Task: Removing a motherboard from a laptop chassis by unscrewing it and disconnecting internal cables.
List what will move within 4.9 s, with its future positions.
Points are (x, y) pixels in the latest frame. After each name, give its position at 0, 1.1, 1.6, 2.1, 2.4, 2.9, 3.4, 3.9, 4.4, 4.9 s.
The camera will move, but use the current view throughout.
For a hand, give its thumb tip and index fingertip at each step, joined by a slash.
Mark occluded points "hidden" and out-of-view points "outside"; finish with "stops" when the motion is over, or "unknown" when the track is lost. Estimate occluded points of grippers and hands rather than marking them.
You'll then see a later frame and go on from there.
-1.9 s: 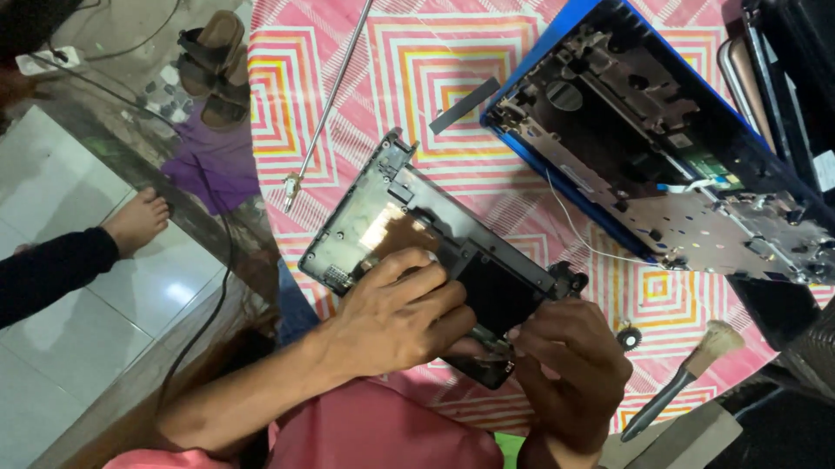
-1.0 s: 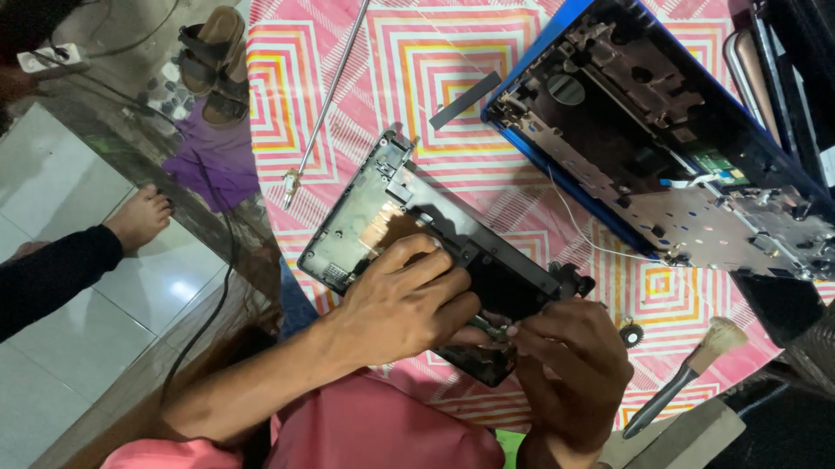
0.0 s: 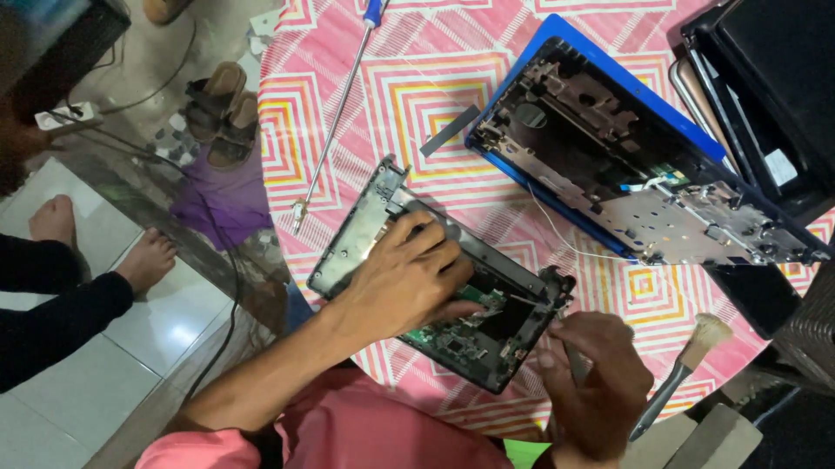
left hand: (478, 308)/(456, 272) (471, 279)/(468, 246) (298, 265)/(286, 246) (253, 283)/(279, 250) (255, 282)/(272, 248) (244, 283)/(277, 249) (275, 286)/(296, 244) (315, 283)/(331, 250) (402, 301)/(394, 244) (465, 309)/(478, 239)
right hand: (539, 355)/(556, 332) (488, 320)/(515, 324) (479, 304)/(503, 301) (455, 291)/(480, 290) (450, 287)/(476, 287) (458, 282)/(481, 280) (451, 283)/(464, 288) (441, 275)/(461, 289) (472, 295)/(486, 305) (537, 296)/(554, 265)

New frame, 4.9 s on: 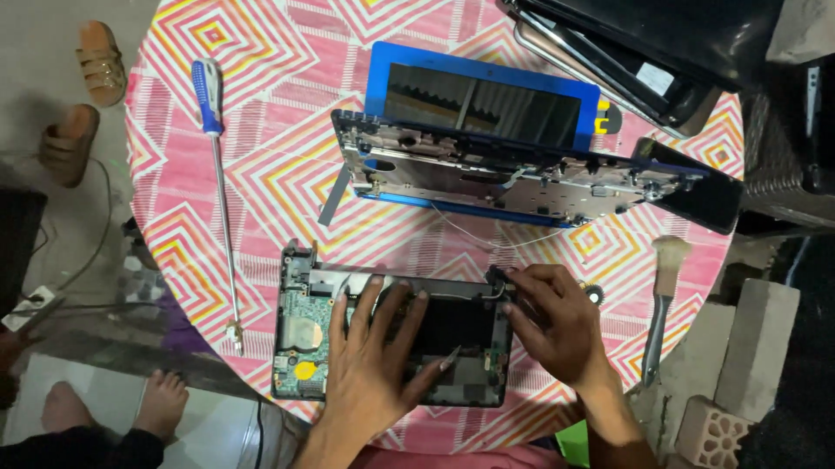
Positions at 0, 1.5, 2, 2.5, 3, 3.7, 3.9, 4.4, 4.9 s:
long screwdriver with blue and white handle: (223, 195) (223, 195) (216, 211) (552, 345) (607, 307) (596, 303) (594, 309) (580, 316) (587, 315)
left hand: (445, 361)/(423, 294) (369, 364)/(349, 326) (209, 281)/(213, 292) (448, 451)/(433, 451) (414, 424)/(419, 378) (430, 410)/(423, 388) (428, 405)/(422, 389) (422, 430)/(409, 437) (425, 403)/(422, 405)
right hand: (508, 309)/(508, 273) (505, 314)/(509, 305) (475, 360)/(475, 348) (488, 421)/(476, 413) (583, 313)/(570, 329) (571, 312)/(558, 320) (559, 311)/(554, 329) (503, 373)/(502, 379) (507, 352)/(523, 359)

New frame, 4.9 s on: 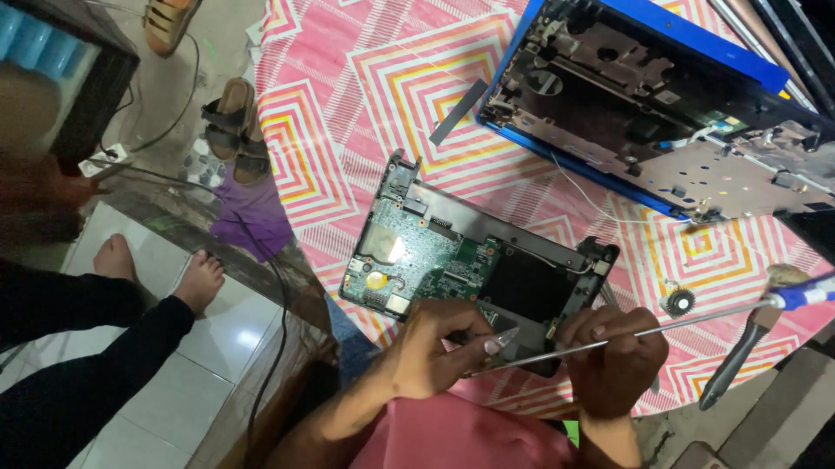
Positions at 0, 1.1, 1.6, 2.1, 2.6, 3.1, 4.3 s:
long screwdriver with blue and white handle: (678, 322) (707, 319) (702, 326) (721, 343) (715, 356) (714, 367) (717, 357)
left hand: (491, 349)/(486, 350) (500, 367)/(506, 351) (496, 374)/(493, 369) (468, 329)/(474, 287) (457, 321)/(442, 334) (463, 318)/(445, 333) (444, 322)/(467, 280)
right hand: (587, 329)/(605, 341) (609, 316)/(608, 333) (586, 348)/(569, 350) (599, 354)/(584, 348) (620, 358)/(603, 350) (613, 347)/(622, 349) (672, 350)/(645, 337)

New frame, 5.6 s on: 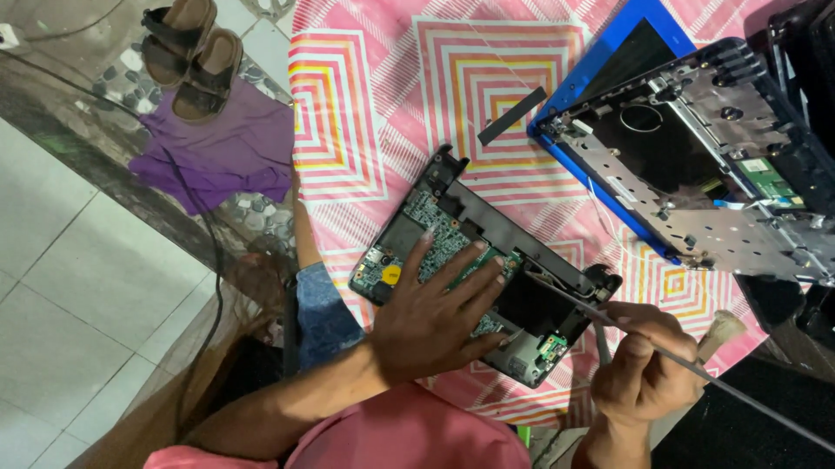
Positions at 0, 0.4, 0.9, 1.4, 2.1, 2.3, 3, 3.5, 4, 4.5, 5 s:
long screwdriver with blue and white handle: (724, 387) (725, 382) (721, 389) (731, 376) (747, 384) (747, 377) (667, 400) (656, 411) (678, 402) (689, 368) (734, 352)
left hand: (504, 338)/(500, 275) (502, 336)/(501, 275) (504, 335)/(502, 277) (504, 325)/(498, 273) (541, 354)/(546, 325) (536, 335)/(538, 325) (516, 364)/(528, 351) (509, 371)/(513, 366) (514, 363)/(527, 356) (497, 392)/(506, 339) (483, 378)/(511, 309)
right hand: (645, 329)/(632, 325) (635, 322)/(629, 318) (623, 328)/(617, 325) (678, 357)/(666, 342) (704, 379)/(678, 367) (702, 372)/(682, 368) (649, 409)/(626, 394) (623, 408)/(610, 399) (636, 385)/(621, 373) (659, 353)/(631, 352) (702, 343)/(689, 338)

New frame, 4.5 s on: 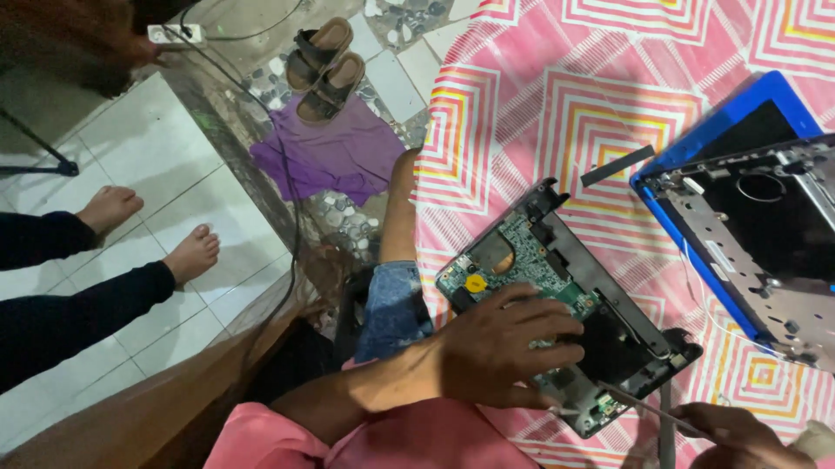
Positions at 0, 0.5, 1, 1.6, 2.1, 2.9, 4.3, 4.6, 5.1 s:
long screwdriver with blue and white handle: (744, 449) (797, 448) (798, 432) (817, 448) (810, 448) (795, 451) (801, 420) (801, 418) (800, 410)
left hand: (554, 403)/(574, 352) (534, 392)/(578, 328) (526, 377)/(567, 320) (525, 373)/(547, 299) (529, 369)/(546, 297) (519, 371)/(544, 296) (522, 366)/(546, 298) stops
right hand: (711, 425)/(677, 418) (759, 429)/(744, 420) (759, 412)/(753, 399) (705, 369)/(701, 374) (701, 373)/(691, 376) (686, 375)/(685, 378) (691, 348)/(687, 347) (693, 347)/(690, 348) (667, 329)/(671, 338)

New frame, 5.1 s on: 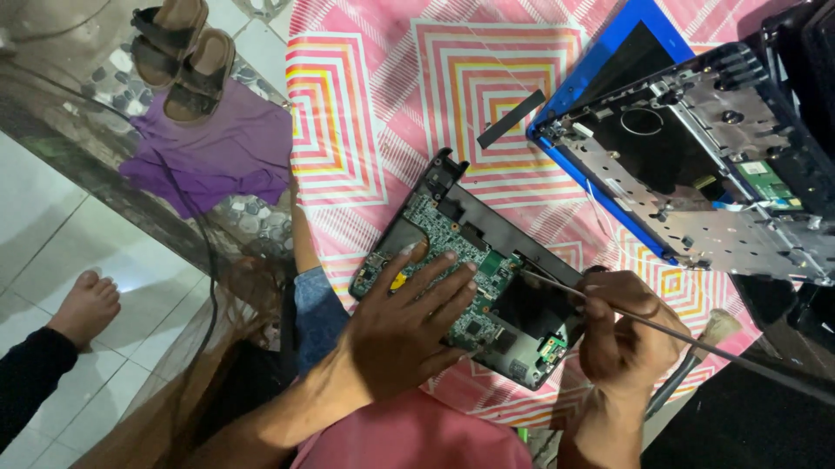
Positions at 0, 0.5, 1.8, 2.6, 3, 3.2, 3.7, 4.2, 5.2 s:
long screwdriver with blue and white handle: (711, 349) (733, 356) (598, 333) (646, 316) (558, 308) (555, 340) (594, 344) (726, 355) (784, 405)
left hand: (462, 356)/(473, 287) (471, 362)/(471, 291) (632, 338)/(660, 327) (681, 378)/(645, 345) (587, 339)/(591, 329) (586, 333)/(595, 325) (608, 326)/(611, 321) (660, 343)/(653, 324) (535, 340)/(539, 314)
right hand: (589, 293)/(594, 302) (575, 284)/(586, 300) (542, 318)/(561, 313) (548, 311)/(554, 317) (539, 317)/(549, 282) (552, 325)/(568, 311) (552, 322)/(572, 309) (574, 315)/(570, 310) (636, 351)/(644, 347)

